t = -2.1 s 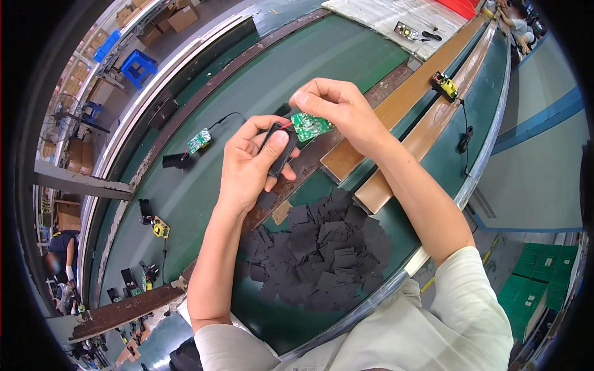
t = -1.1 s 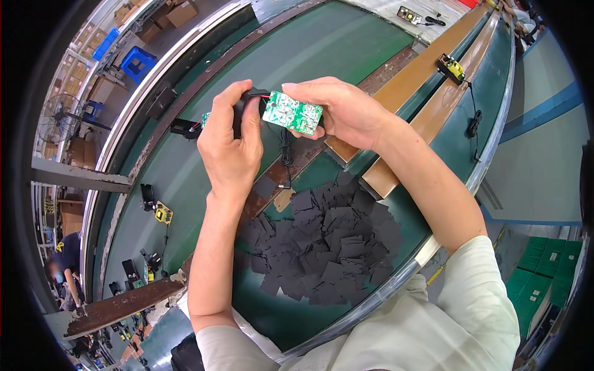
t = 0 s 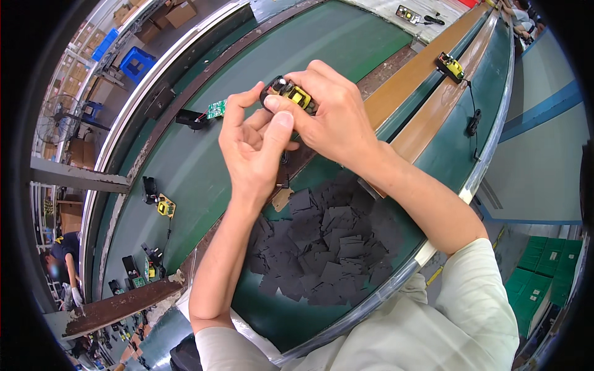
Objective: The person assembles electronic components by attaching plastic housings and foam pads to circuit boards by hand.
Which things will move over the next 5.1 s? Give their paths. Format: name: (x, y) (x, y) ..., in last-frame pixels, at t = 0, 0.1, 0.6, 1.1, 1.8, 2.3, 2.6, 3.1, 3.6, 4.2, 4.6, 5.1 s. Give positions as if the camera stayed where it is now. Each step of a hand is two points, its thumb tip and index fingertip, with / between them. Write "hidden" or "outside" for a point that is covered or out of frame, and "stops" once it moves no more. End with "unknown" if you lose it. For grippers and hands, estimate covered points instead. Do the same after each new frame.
circuit board with black housing and cable: (289, 96) (278, 98) (289, 79) (418, 82) (423, 101) stops
circuit board with black housing and cable: (205, 114) (205, 114) (205, 114) (202, 119) (210, 105) (273, 95) (278, 107) (281, 113) (278, 113) (290, 96) (268, 99) (288, 85)
black square foam pad: (265, 186) (265, 186) (265, 186) (265, 186) (275, 140) (286, 100) (281, 120) hidden hidden hidden hidden hidden
left hand: (282, 113)/(268, 88) (276, 108)/(262, 88) (206, 95)/(194, 89) (187, 113)/(190, 119) (229, 111)/(215, 98) (280, 112)/(273, 82) (288, 105)/(285, 93) (271, 101)/(268, 83) (259, 99)/(254, 83) (289, 114)/(276, 89) (259, 98)/(254, 78) (270, 96)/(262, 78)
right hand: (274, 104)/(286, 83) (270, 107)/(278, 79) (292, 83)/(284, 61) (417, 78)/(423, 53) (265, 181)/(254, 169) (297, 94)/(300, 91) (289, 87)/(295, 86) (292, 87)/(290, 114) (286, 92)/(290, 120) (279, 101)/(291, 83) (271, 114)/(264, 78) (299, 84)/(288, 59)

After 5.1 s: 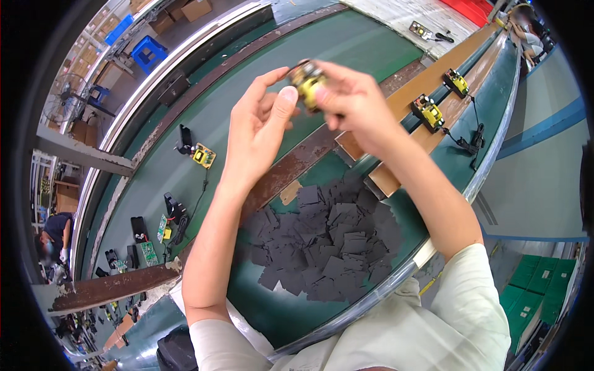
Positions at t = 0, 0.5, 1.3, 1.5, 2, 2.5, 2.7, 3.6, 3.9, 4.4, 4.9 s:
circuit board with black housing and cable: (308, 84) (403, 131) (415, 125) stops
circuit board with black housing and cable: (198, 151) (203, 147) (272, 103) (269, 85) (300, 94) (303, 107) (300, 111) (302, 98) (294, 105) (296, 96) (266, 94)
black square foam pad: hidden hidden hidden (297, 179) (296, 103) (280, 108) hidden hidden hidden hidden hidden
left hand: (291, 93)/(282, 76) (190, 122)/(180, 116) (254, 99)/(253, 103) (255, 98)/(257, 90) (304, 107)/(298, 82) (292, 100)/(290, 89) (280, 95)/(276, 80) (290, 107)/(280, 87) (274, 104)/(269, 88) (264, 106)/(262, 86) (250, 85)/(247, 75)
right hand: (317, 85)/(307, 61) (399, 134)/(403, 106) (294, 191)/(299, 184) (290, 172)/(294, 171) (304, 93)/(305, 90) (307, 85)/(304, 107) (306, 96)/(306, 122) (292, 98)/(305, 100) (282, 113)/(293, 107) (281, 104)/(298, 104) (254, 105)/(263, 97)

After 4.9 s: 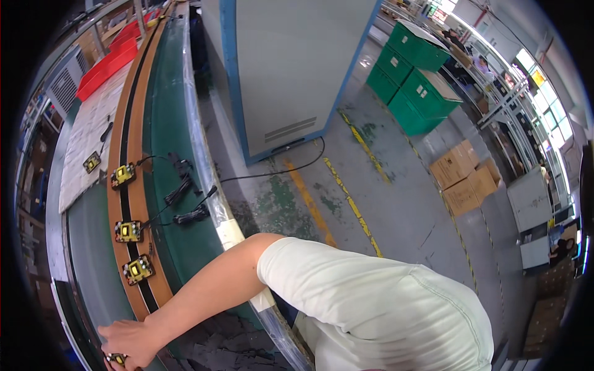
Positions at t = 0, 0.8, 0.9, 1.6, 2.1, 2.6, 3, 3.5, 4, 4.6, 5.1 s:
circuit board with black housing and cable: (116, 358) (106, 344) (74, 298) (91, 297) (108, 295) stops
circuit board with black housing and cable: outside outside outside outside hidden (115, 349) (114, 345) (131, 344) (129, 353) (119, 346) (115, 342)
black square foam pad: (176, 359) (176, 359) (176, 359) (176, 359) (175, 361) (174, 363) (129, 355) (141, 356) hidden hidden hidden
left hand: (110, 362)/(104, 356) (116, 363)/(106, 350) (109, 360)/(100, 347) outside unknown
right hand: (124, 362)/(119, 351) (111, 348)/(105, 342) (81, 307)/(74, 291) (130, 269)/(122, 255) (177, 357)/(174, 353) (168, 363)/(171, 363) (122, 331)/(120, 330) (105, 324)/(114, 323) (115, 342)/(132, 348) (122, 353)/(111, 337) (116, 342)/(102, 329)

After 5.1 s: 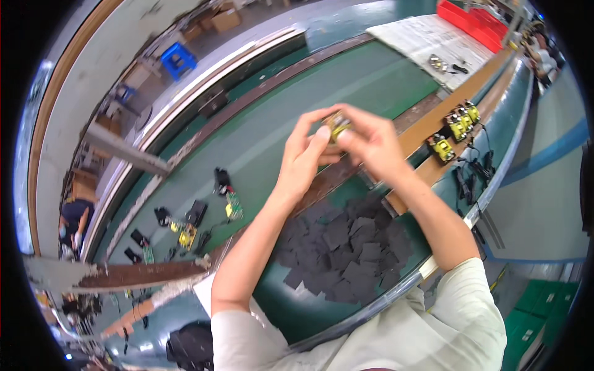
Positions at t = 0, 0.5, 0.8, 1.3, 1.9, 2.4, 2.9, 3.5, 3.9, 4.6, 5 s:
circuit board with black housing and cable: (471, 111) (471, 111) (471, 111) (471, 111) (471, 111) (471, 111) (471, 111) (485, 94) (494, 78) stops
circuit board with black housing and cable: (463, 118) (463, 118) (463, 118) (463, 118) (463, 118) (463, 118) (463, 118) (482, 96) (491, 83) stops
circuit board with black housing and cable: (456, 126) (456, 126) (456, 126) (456, 126) (456, 126) (456, 126) (456, 119) (478, 97) (487, 87) stops
circuit board with black housing and cable: (336, 127) (430, 147) (452, 127) (482, 94) stops
circuit board with black housing and cable: (228, 195) (231, 195) (229, 133) (284, 129) (330, 128) (315, 132) (312, 135) (315, 136) (306, 148) (319, 135) (320, 134)
black square foam pad: hidden hidden hidden hidden (327, 142) (306, 147) (297, 144) (298, 147) (285, 156) hidden hidden
left hand: (318, 131)/(317, 117) (224, 166)/(216, 166) (231, 121)/(227, 114) (273, 128)/(271, 126) (326, 141)/(326, 122) (309, 138)/(309, 129) (299, 137)/(299, 127) (299, 136)/(298, 126) (294, 137)/(294, 127) (302, 130)/(302, 120) (301, 131)/(298, 119)
right hand: (339, 129)/(333, 108) (417, 156)/(424, 136) (395, 154)/(404, 150) (319, 188)/(323, 187) (334, 131)/(336, 130) (376, 130)/(379, 115) (441, 134)/(442, 129) (448, 106)/(458, 101) (300, 117)/(302, 130) (325, 123)/(330, 132) (314, 140)/(321, 131)

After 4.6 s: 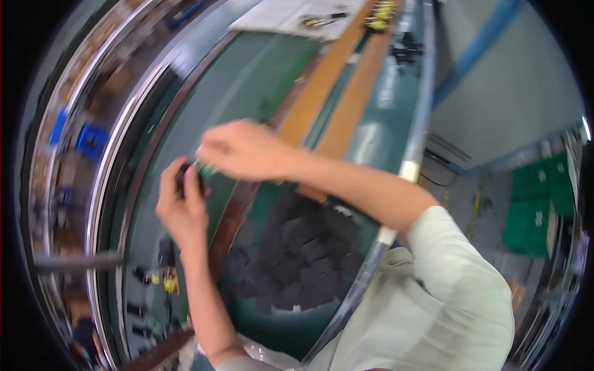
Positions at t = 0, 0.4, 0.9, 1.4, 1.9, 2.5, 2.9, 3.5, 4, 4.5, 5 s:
circuit board with black housing and cable: (197, 173) (199, 170) (195, 172) (207, 157) (253, 32) (307, 81) (331, 105) stops
circuit board with black housing and cable: (169, 267) (169, 267) (169, 267) (169, 267) (169, 267) (110, 194) (189, 153) (179, 158) (209, 154) (201, 157) (198, 167)
black square foam pad: hidden hidden hidden hidden hidden hidden hidden hidden (205, 168) (184, 181) hidden
left hand: (186, 172)/(182, 161) (185, 174)/(178, 164) (178, 173)/(172, 162) (207, 176)/(189, 159) (197, 177)/(174, 166) (116, 206)/(103, 205) (178, 165)/(163, 160) (181, 177)/(172, 164) (207, 170)/(197, 150) (189, 171)/(180, 161) (186, 173)/(175, 164)
right hand: (199, 155)/(213, 157) (197, 178)/(202, 163) (203, 181)/(218, 178) (201, 164)/(201, 148) (249, 56)/(248, 25) (295, 124)/(293, 114) (251, 228)/(239, 225) (250, 231)/(234, 228) (204, 156)/(208, 155) (200, 155)/(205, 143) (191, 184)/(197, 165)

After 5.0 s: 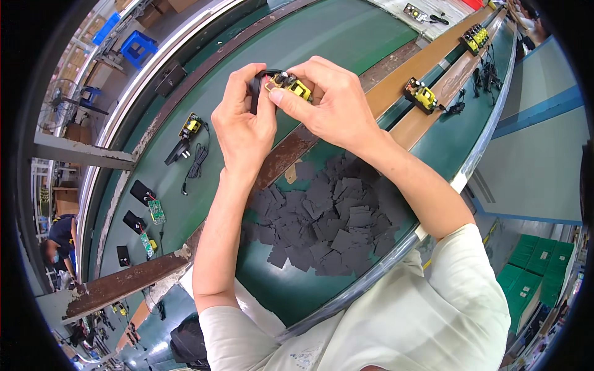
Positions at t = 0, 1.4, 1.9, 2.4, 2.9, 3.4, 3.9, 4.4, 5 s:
circuit board with black housing and cable: (420, 95) (420, 95) (420, 95) (438, 80) (467, 46) (479, 39) hidden hidden hidden
circuit board with black housing and cable: (281, 86) (413, 93) (415, 99) (426, 83) (460, 49) (474, 43) hidden hidden hidden
circuit board with black housing and cable: (187, 134) (199, 118) (265, 87) (265, 90) (266, 92) (257, 88) (255, 72) (286, 89) (290, 102)
black square foam pad: hidden hidden hidden hidden (445, 64) (426, 33) (284, 62) (284, 101) (267, 100)
left hand: (268, 85)/(262, 71) (181, 106)/(180, 111) (236, 88)/(234, 85) (239, 95)/(236, 96) (241, 97)/(237, 100) (233, 93)/(232, 99) (250, 90)/(245, 73) (286, 91)/(284, 75) (274, 91)/(270, 78)
right hand: (277, 96)/(287, 81) (397, 98)/(399, 90) (297, 168)/(293, 158) (411, 107)/(416, 103) (451, 57)/(454, 59) (432, 27)/(434, 29) (292, 74)/(299, 74) (289, 79)/(297, 84) (295, 83)/(297, 114)

